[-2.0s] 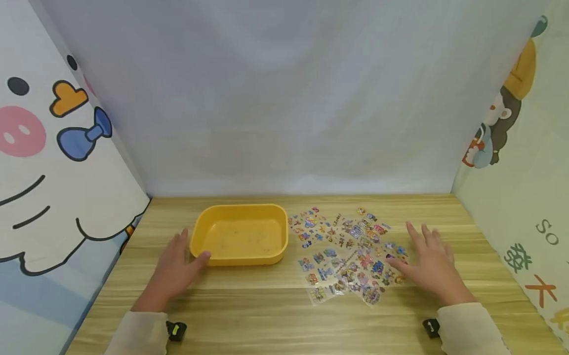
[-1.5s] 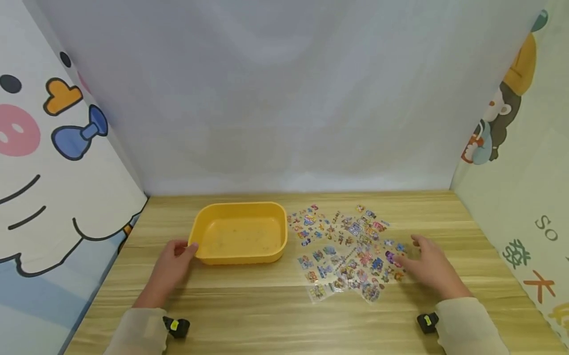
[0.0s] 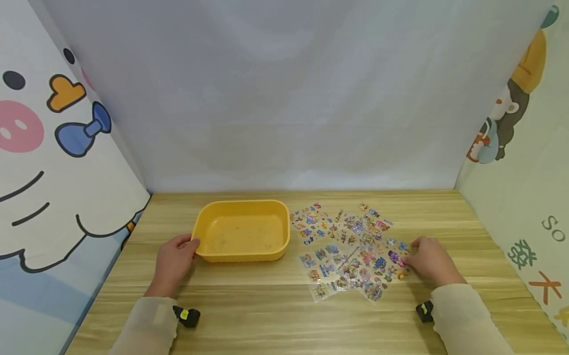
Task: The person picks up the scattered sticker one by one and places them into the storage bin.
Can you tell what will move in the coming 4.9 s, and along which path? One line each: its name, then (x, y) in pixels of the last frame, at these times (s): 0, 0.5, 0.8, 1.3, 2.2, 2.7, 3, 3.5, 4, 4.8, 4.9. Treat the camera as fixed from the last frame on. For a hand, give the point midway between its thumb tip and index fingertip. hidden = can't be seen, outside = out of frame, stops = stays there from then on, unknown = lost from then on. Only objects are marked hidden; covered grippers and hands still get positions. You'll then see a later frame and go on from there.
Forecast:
clear sticker sheet with purple and pink figures: (388, 254) (390, 252) (392, 252) (395, 252) (407, 234) (391, 232) (379, 226) (356, 215) (317, 212) (277, 216) (270, 216)
right hand: (398, 247) (399, 248) (398, 250) (402, 248) (416, 228) (399, 226) (388, 219) (368, 205) (331, 203) (289, 201) (283, 201)

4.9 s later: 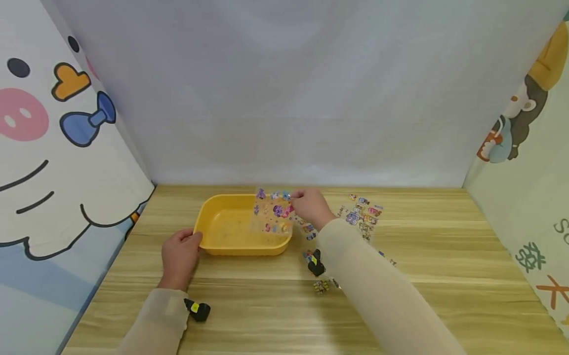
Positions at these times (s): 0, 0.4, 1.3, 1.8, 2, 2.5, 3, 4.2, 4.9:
clear sticker sheet with purple and pink figures: (273, 211) (263, 216) (258, 229) (252, 236) stops
clear sticker sheet with square pastel pictures: (361, 214) (361, 214) (361, 214) (361, 214) (361, 214) (361, 214) (361, 214) (361, 214) (354, 232)
right hand: (287, 196) (274, 201) (270, 206) (276, 209) (280, 212) (307, 225) (337, 226) (371, 219) (367, 218)

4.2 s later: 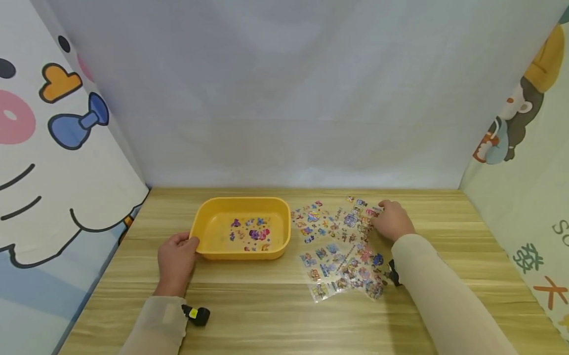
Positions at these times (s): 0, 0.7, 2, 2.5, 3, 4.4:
clear sticker sheet with square pastel pictures: (359, 217) (357, 217) (357, 214) (356, 219) (353, 218) (335, 212)
right hand: (368, 209) (363, 208) (364, 208) (362, 210) (360, 212) (349, 211)

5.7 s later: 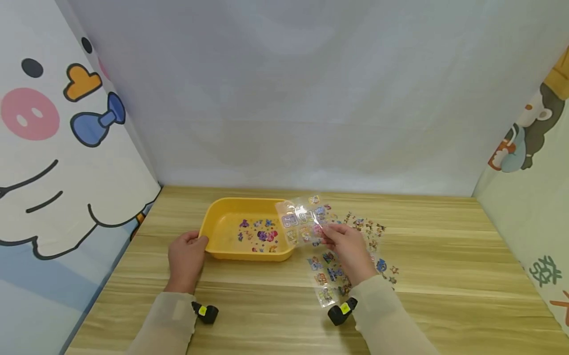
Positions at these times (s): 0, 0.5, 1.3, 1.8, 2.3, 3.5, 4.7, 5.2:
clear sticker sheet with square pastel pictures: (302, 221) (285, 220) (263, 223) (266, 228) (268, 229) (253, 240) stops
left hand: (206, 231) (206, 231) (207, 231) (207, 231) (206, 232) (207, 232) (206, 232) (205, 214)
right hand: (316, 224) (299, 222) (275, 222) (277, 219) (284, 221) (316, 225) (367, 226) (369, 229)

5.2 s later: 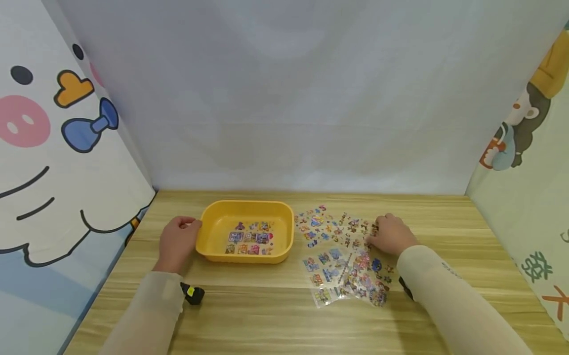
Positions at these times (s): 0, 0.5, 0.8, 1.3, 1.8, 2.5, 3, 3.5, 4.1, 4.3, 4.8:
clear sticker sheet with small brown figures: (357, 234) (356, 234) (356, 234) (356, 232) (356, 232) (356, 227) (360, 213) (353, 211) (326, 216) (316, 216) (290, 218)
right hand: (363, 228) (365, 228) (367, 227) (367, 228) (368, 228) (367, 225) (371, 211) (367, 210) (343, 216) (333, 217) (306, 220)

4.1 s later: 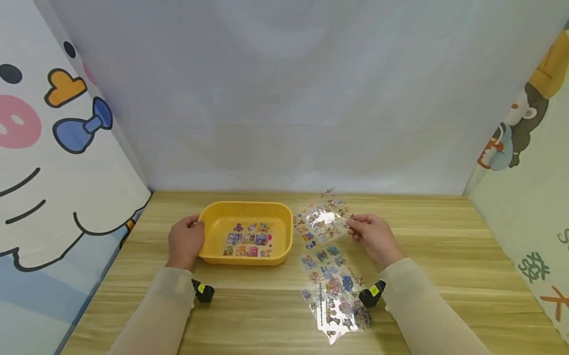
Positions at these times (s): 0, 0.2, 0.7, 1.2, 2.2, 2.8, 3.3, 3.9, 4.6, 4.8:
clear sticker sheet with small brown figures: (325, 217) (315, 217) (289, 219) (269, 219) (259, 228) (236, 238) stops
right hand: (342, 216) (332, 217) (305, 221) (292, 220) (274, 225) (284, 221) (294, 228) (328, 244) (347, 266) (348, 268)

